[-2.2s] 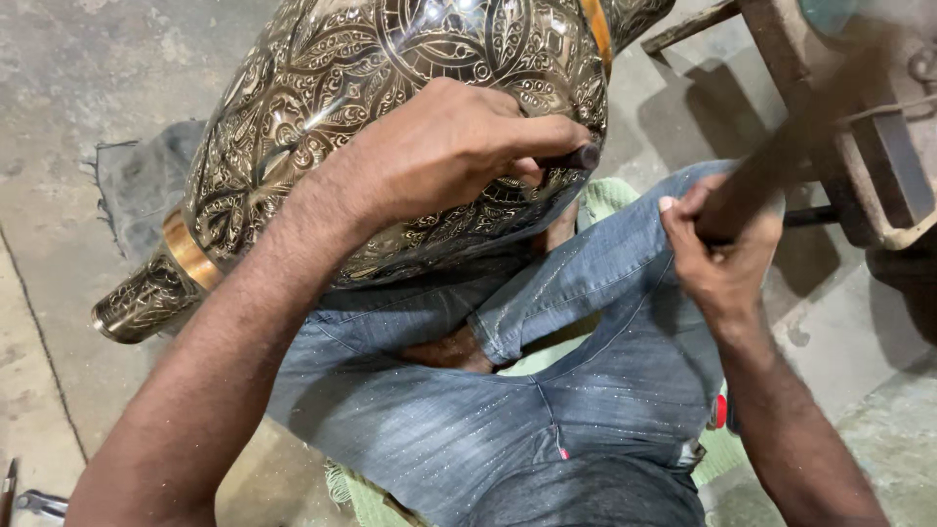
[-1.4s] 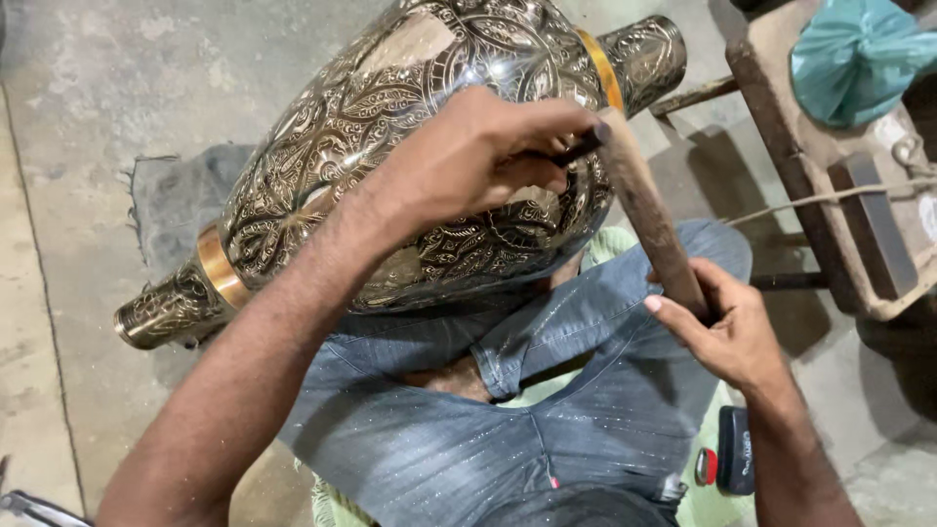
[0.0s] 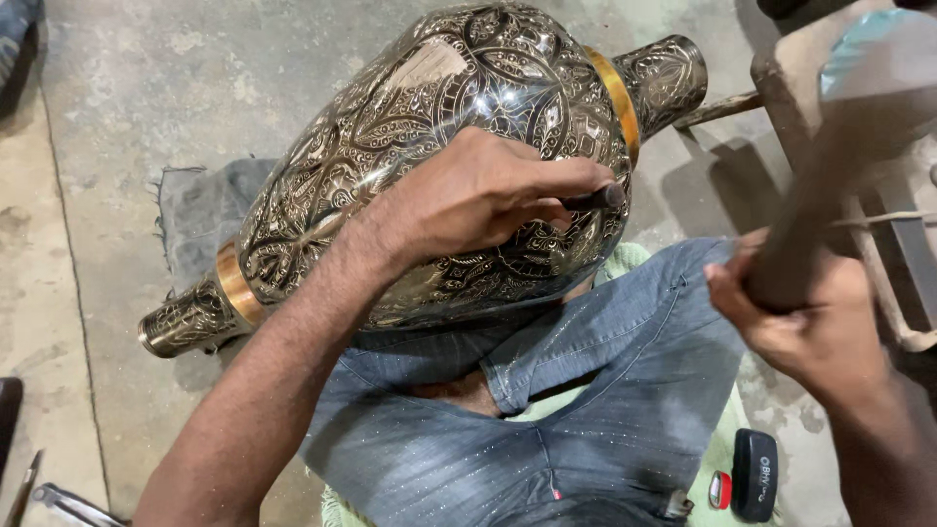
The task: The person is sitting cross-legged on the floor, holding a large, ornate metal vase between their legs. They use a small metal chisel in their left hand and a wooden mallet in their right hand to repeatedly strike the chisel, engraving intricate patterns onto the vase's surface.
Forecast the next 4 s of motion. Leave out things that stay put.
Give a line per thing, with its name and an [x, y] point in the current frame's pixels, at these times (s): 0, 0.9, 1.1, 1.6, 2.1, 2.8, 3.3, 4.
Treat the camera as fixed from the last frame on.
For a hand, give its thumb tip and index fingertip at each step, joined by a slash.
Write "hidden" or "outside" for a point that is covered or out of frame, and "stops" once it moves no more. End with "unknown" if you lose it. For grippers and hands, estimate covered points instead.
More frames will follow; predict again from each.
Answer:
small metal chisel: [590, 199] [598, 210] [597, 209] [594, 216] [592, 220] stops
wooden stick mallet: [832, 176] [691, 209] [688, 212] [756, 205] [733, 231] [721, 217] [663, 222] [699, 221]
left hand: [565, 208]/[607, 183] [570, 198]/[616, 196] [563, 194]/[617, 189] [572, 219]/[611, 200] [569, 225]/[614, 199] [568, 215]/[610, 212] [573, 213]/[611, 208] [552, 214]/[591, 205]
right hand: [713, 272]/[740, 265] [707, 292]/[730, 269] [698, 302]/[721, 281] [687, 295]/[722, 260] [676, 302]/[708, 286] [691, 271]/[724, 264] [682, 269]/[687, 230] [693, 265]/[712, 231]

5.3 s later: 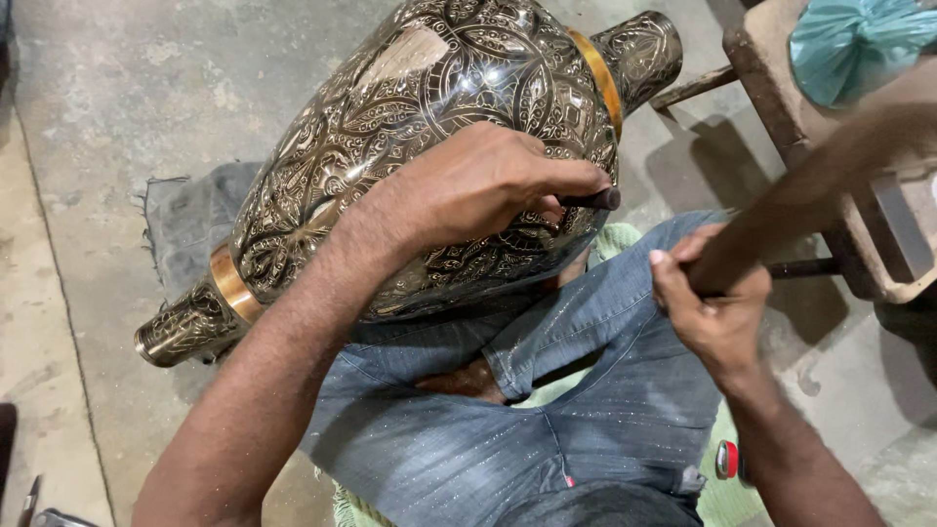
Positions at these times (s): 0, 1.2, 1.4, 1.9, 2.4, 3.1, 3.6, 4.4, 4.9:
small metal chisel: [589, 199] [583, 201] [580, 199] [575, 197] [575, 197] [369, 117] [245, 418] [513, 34] [530, 54]
wooden stick mallet: [813, 183] [673, 207] [651, 201] [648, 203] [672, 184] [654, 195] [802, 161] [682, 82] [635, 60]
left hand: [562, 188]/[609, 180] [553, 189]/[598, 189] [559, 192]/[611, 173] [553, 198]/[599, 170] [555, 211]/[573, 186] [398, 136]/[387, 98] [272, 402]/[255, 391] [512, 67]/[523, 14] [514, 85]/[544, 28]
right hand: [660, 254]/[686, 246] [684, 262]/[702, 242] [668, 271]/[681, 248] [671, 266]/[690, 244] [687, 253]/[704, 231] [675, 267]/[679, 247] [699, 203]/[714, 190] [710, 146]/[720, 117] [727, 89]/[720, 41]

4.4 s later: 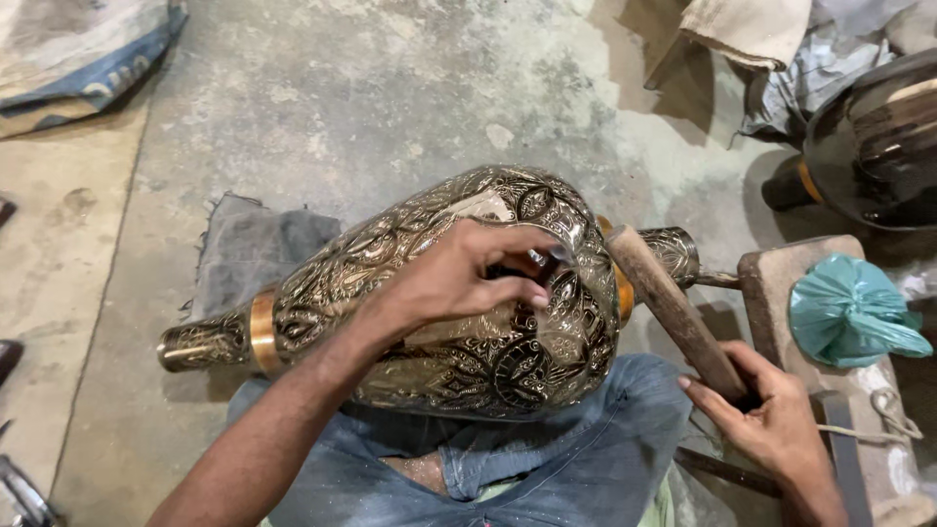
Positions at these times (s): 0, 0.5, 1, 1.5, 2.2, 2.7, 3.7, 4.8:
small metal chisel: [549, 266] [558, 283] [555, 289] [543, 290] [562, 302] [553, 308] hidden hidden
wooden stick mallet: [679, 318] [645, 291] [683, 263] [621, 282] [812, 283] [640, 323] [601, 324] [600, 320]
left hand: [540, 291]/[562, 254] [538, 296]/[574, 273] [535, 303]/[561, 279] [535, 301]/[555, 288] [528, 322]/[582, 293] [531, 312]/[565, 302] [517, 301]/[544, 301] [502, 290]/[541, 301]
right hand: [685, 382]/[701, 359] [708, 350]/[712, 312] [692, 333]/[697, 305] [697, 333]/[700, 300] [687, 347]/[705, 345] [693, 387]/[702, 354] [681, 396]/[681, 362] [679, 388]/[683, 352]

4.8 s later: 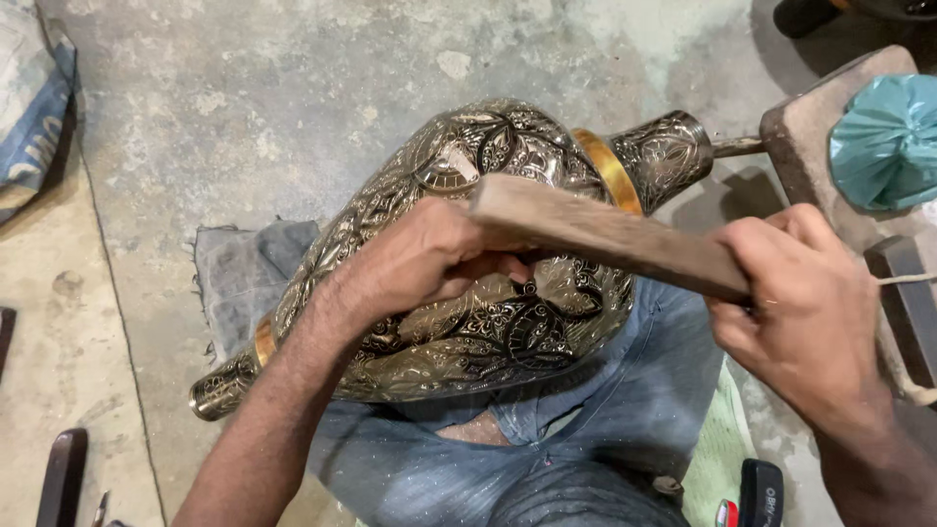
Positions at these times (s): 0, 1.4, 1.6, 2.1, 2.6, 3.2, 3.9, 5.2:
small metal chisel: hidden hidden hidden hidden [320, 156] [503, 141] [514, 158] [536, 184]
wooden stick mallet: [615, 240] [607, 237] [622, 226] [656, 227] [670, 200] [685, 176] [672, 120] [683, 117]
left hand: [499, 243]/[543, 242] [501, 246]/[524, 241] [503, 251]/[532, 237] [494, 247]/[527, 236] [350, 176]/[339, 145] [506, 176]/[516, 125] [509, 191]/[520, 151] [519, 210]/[549, 165]
right hand: [721, 289]/[717, 250] [730, 259]/[715, 231] [740, 247]/[729, 225] [771, 265]/[755, 220] [729, 270]/[741, 222] [728, 250]/[735, 202] [698, 185]/[691, 132] [695, 207]/[712, 173]

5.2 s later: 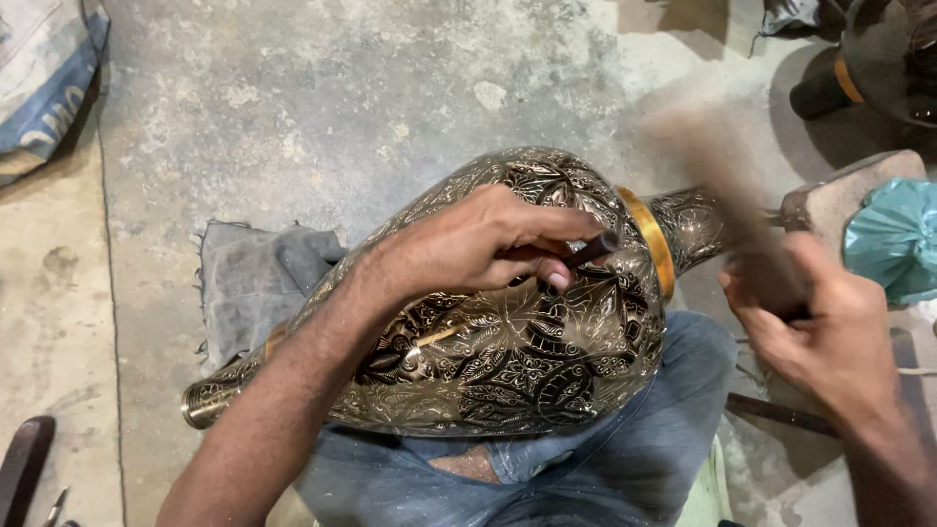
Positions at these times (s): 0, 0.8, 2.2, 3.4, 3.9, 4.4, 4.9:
small metal chisel: [589, 252] [576, 260] [577, 255] [573, 258] [562, 272] [569, 245] [521, 244]
wooden stick mallet: [732, 205] [836, 183] [818, 172] [766, 195] [641, 249] [672, 263] [687, 237]
left hand: [567, 273]/[605, 236] [552, 267]/[592, 240] [561, 280]/[590, 237] [553, 281]/[580, 246] [550, 289]/[567, 273] [557, 272]/[576, 234] [541, 271]/[527, 232]
right hand: [732, 292]/[753, 263] [738, 297]/[756, 272] [732, 283]/[749, 267] [727, 262]/[755, 245] [737, 291]/[737, 259] [723, 324]/[732, 288] [757, 314]/[745, 279]

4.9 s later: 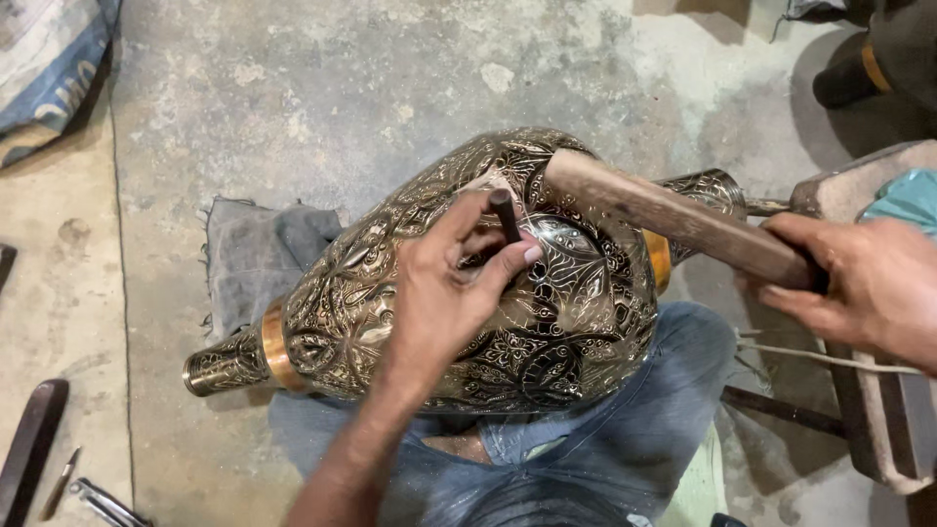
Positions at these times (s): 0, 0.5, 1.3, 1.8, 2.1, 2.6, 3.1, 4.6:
small metal chisel: [507, 220] [506, 236] [573, 207] [609, 253] [615, 263] [609, 265] [573, 246] [566, 262]
wooden stick mallet: [685, 221] [613, 139] [722, 163] [695, 287] [826, 264] [873, 257] [695, 231] [755, 237]
left hand: [524, 247]/[514, 207] [527, 255]/[520, 229] [576, 248]/[583, 195] [582, 272]/[622, 243] [570, 272]/[632, 247] [576, 280]/[622, 252] [564, 276]/[581, 236] [544, 283]/[582, 254]
right hand: [753, 301]/[743, 265] [741, 185]/[714, 126] [751, 275]/[782, 232] [731, 361]/[744, 320] [751, 317]/[771, 317] [751, 324]/[766, 313] [794, 309]/[789, 282] [754, 340]/[798, 278]

